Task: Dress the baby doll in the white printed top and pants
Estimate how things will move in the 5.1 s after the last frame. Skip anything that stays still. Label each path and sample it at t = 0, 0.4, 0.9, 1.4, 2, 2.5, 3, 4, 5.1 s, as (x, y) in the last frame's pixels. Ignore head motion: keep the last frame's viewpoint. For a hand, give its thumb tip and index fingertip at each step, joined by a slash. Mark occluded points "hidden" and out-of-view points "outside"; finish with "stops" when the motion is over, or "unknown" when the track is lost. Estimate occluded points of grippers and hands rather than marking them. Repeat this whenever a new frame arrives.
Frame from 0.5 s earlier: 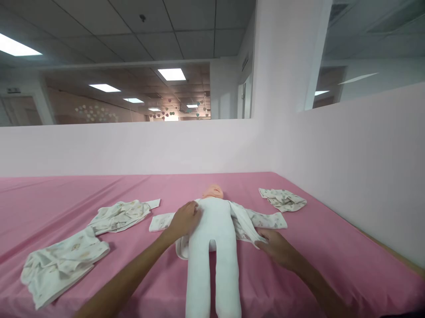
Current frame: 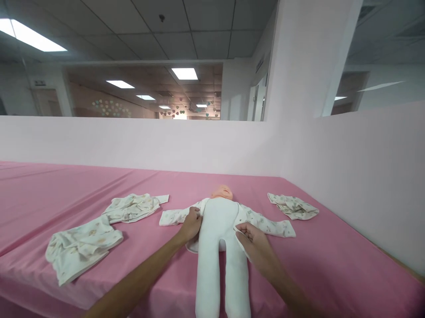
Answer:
left hand: (201, 214)/(200, 210) (200, 198)/(199, 194) (215, 202)/(210, 203) (221, 200)/(216, 203) (216, 195)/(217, 201) (218, 198)/(218, 202) (219, 199)/(217, 203) (219, 200)/(215, 203) (211, 212)/(208, 214)
right hand: (238, 231)/(235, 231) (243, 238)/(241, 237) (244, 209)/(248, 213) (236, 191)/(240, 193) (226, 195)/(224, 200) (225, 195)/(224, 200) (222, 198)/(217, 201) (227, 205)/(224, 203) (230, 208)/(229, 212)

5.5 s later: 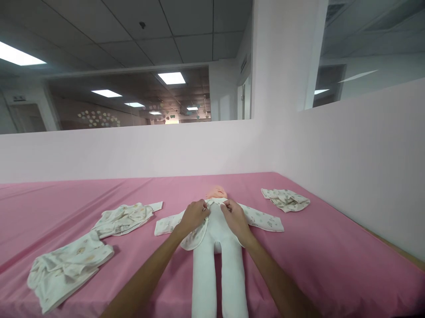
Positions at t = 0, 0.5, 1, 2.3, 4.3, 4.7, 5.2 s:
left hand: (205, 211)/(206, 211) (207, 204)/(209, 207) (208, 204)/(210, 203) (207, 204)/(209, 201) (209, 204)/(207, 211) (206, 212)/(206, 211) (204, 217)/(204, 222)
right hand: (223, 204)/(223, 209) (217, 197)/(216, 201) (217, 199)/(215, 201) (216, 200)/(215, 202) (211, 206)/(209, 203) (221, 212)/(220, 211) (224, 218)/(223, 220)

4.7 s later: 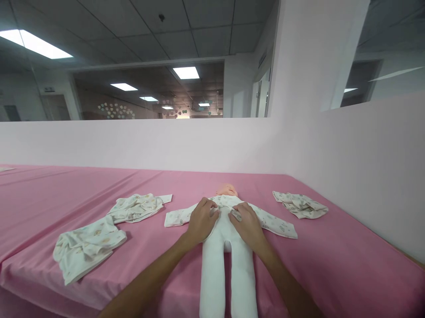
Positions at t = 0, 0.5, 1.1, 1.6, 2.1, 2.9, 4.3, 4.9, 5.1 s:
left hand: (217, 210)/(216, 210) (214, 215)/(214, 220) (222, 201)/(222, 209) (222, 204)/(223, 211) (223, 206)/(223, 212) (220, 208)/(221, 214) (222, 204)/(219, 213) (212, 230)/(212, 237) (217, 242)/(218, 251)
right hand: (231, 212)/(230, 211) (235, 218)/(233, 220) (231, 201)/(230, 205) (229, 206)/(230, 209) (229, 205)/(229, 209) (228, 205)/(228, 210) (226, 210)/(223, 208) (239, 234)/(238, 243) (234, 246)/(232, 255)

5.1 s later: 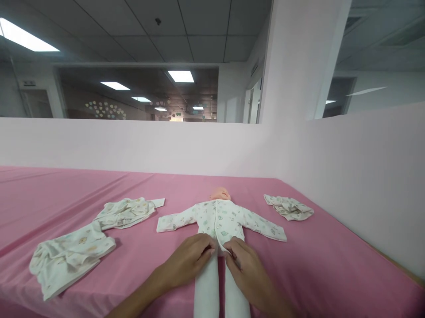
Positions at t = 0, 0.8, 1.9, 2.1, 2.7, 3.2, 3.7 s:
white printed baby pants: (290, 208) (290, 208) (287, 204) (273, 204) (255, 237) (209, 245) (211, 242)
left hand: (212, 245)/(213, 254) (195, 254)/(197, 252) (194, 229)/(198, 223) (199, 228)/(204, 214) (204, 171)/(207, 176) (230, 178)/(226, 189) (231, 185)/(219, 197)
right hand: (229, 249)/(227, 258) (258, 245)/(251, 244) (299, 197)/(293, 200) (289, 182)/(282, 184) (303, 150)/(294, 148) (240, 196)/(242, 208) (236, 201)/(235, 193)

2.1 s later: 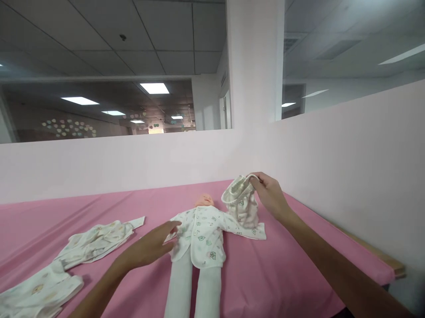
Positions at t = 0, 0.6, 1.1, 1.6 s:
white printed baby pants: (241, 201) (209, 234) (172, 252) (180, 249)
left hand: (176, 240)/(182, 225) (162, 183)/(169, 186) (188, 185)/(187, 196) (193, 191)/(184, 204)
right hand: (252, 179)/(248, 181) (240, 153)/(236, 151) (197, 200)/(202, 211) (200, 206)/(201, 198)

